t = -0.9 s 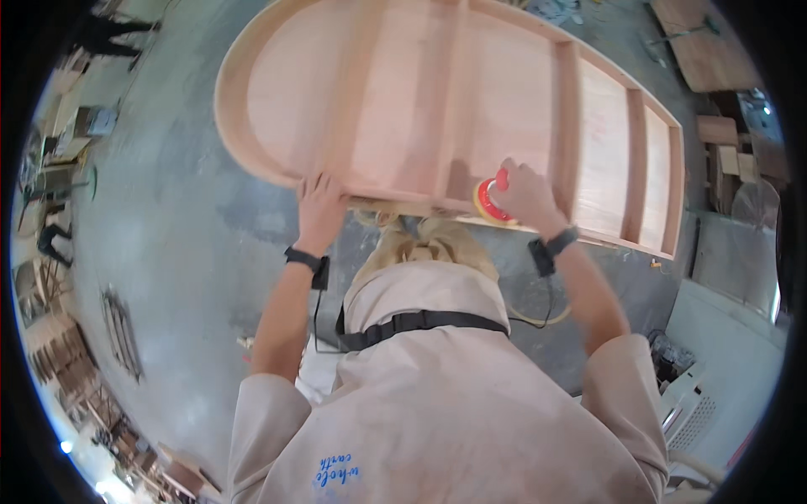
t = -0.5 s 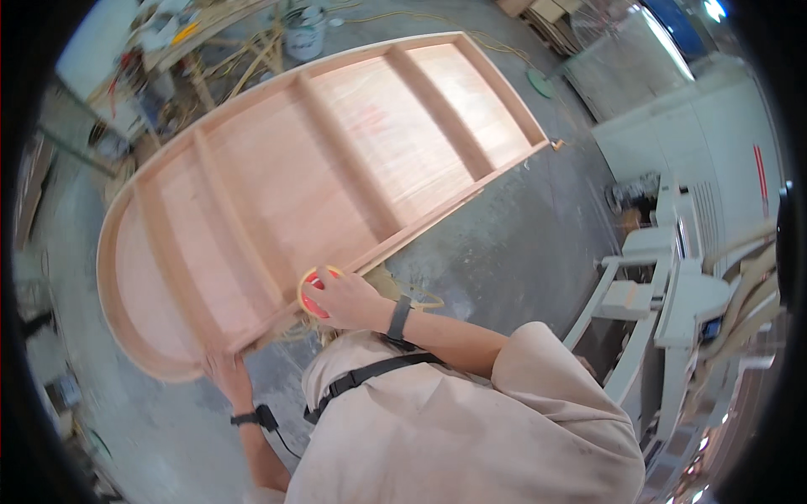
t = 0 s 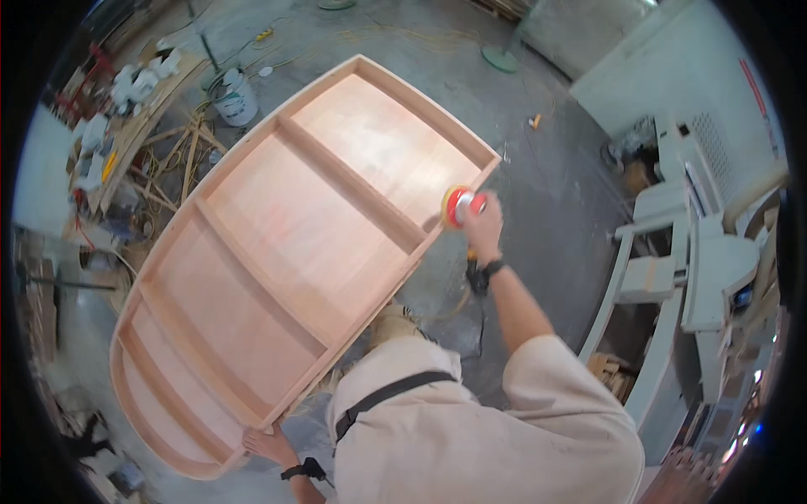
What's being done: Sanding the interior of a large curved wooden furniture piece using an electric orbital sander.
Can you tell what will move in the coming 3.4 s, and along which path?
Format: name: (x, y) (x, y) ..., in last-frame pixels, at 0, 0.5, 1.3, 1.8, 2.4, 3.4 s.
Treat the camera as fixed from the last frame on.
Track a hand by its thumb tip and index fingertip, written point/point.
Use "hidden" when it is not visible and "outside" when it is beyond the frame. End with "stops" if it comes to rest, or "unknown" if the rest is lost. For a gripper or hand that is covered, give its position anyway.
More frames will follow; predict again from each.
red and yellow orbital sander: (462, 207) (469, 183) (448, 227) (265, 431) (249, 426) (220, 436)
left hand: (272, 422)/(249, 428) (281, 423)/(248, 430) (469, 459)/(477, 458) (322, 488)/(325, 487) (255, 486)/(233, 482) (186, 460)/(186, 459)
right hand: (465, 205)/(479, 195) (463, 176)/(464, 164) (441, 241)/(447, 224) (271, 432)/(255, 421) (237, 430)/(241, 418) (215, 432)/(219, 422)

